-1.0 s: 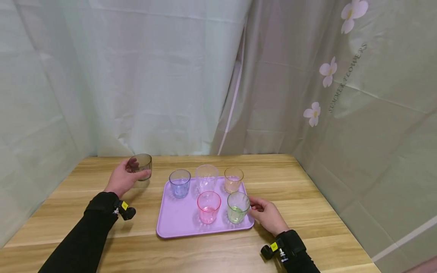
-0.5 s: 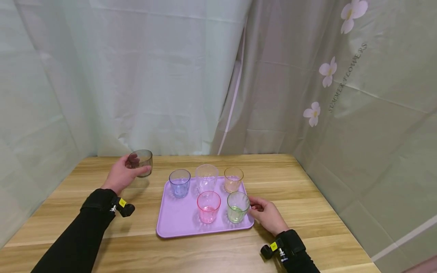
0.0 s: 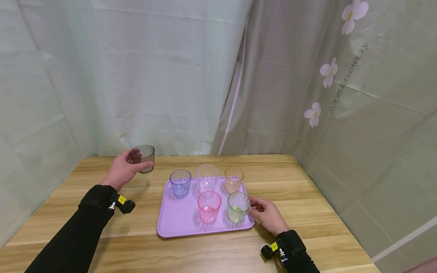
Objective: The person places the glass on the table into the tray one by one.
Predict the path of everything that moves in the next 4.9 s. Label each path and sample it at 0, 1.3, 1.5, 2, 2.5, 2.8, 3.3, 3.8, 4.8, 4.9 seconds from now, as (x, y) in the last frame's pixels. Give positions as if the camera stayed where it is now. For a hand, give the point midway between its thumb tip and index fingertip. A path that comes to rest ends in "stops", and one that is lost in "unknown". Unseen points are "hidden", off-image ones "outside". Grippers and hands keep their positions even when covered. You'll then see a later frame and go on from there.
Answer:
smoky gray glass: (144, 159) (160, 153) (163, 154) (170, 156) (174, 159) (174, 163) (174, 170) (175, 179) (177, 197) (177, 197)
left hand: (138, 157) (154, 152) (157, 154) (165, 157) (169, 161) (170, 165) (170, 171) (170, 181) (172, 196) (172, 197)

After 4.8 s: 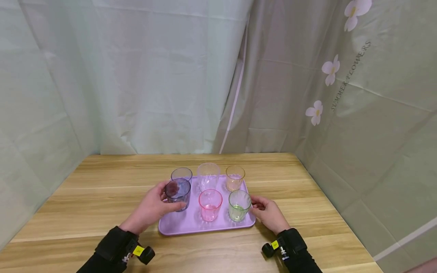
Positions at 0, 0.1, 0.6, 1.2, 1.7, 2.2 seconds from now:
smoky gray glass: (178, 195) (178, 196) (178, 200) (180, 204) stops
left hand: (173, 194) (173, 195) (174, 200) (175, 204) stops

